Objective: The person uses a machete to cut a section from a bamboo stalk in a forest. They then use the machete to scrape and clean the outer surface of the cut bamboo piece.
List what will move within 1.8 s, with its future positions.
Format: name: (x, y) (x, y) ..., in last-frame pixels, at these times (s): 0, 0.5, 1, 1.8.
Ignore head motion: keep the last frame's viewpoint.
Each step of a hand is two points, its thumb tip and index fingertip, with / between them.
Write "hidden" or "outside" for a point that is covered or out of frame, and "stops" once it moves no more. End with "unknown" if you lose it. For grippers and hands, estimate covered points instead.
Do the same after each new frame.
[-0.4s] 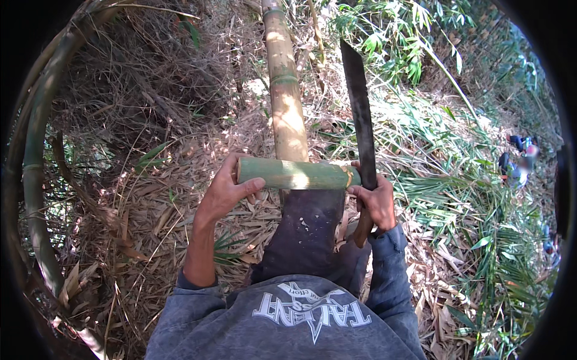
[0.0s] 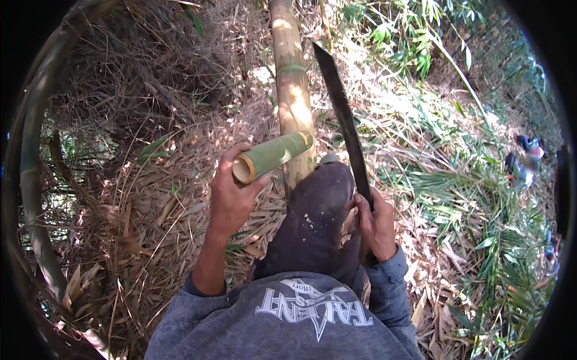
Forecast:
short green bamboo tube: (273, 156) (272, 194) (282, 203) (280, 149)
dark-bladed machete: (352, 144) (303, 179) (285, 195) (328, 173)
left hand: (267, 177)/(249, 147) (266, 214)/(250, 183) (278, 234)/(261, 200) (292, 149)/(273, 131)
right hand: (358, 197)/(354, 185) (325, 241)/(326, 224) (316, 259)/(318, 245) (339, 242)/(345, 223)

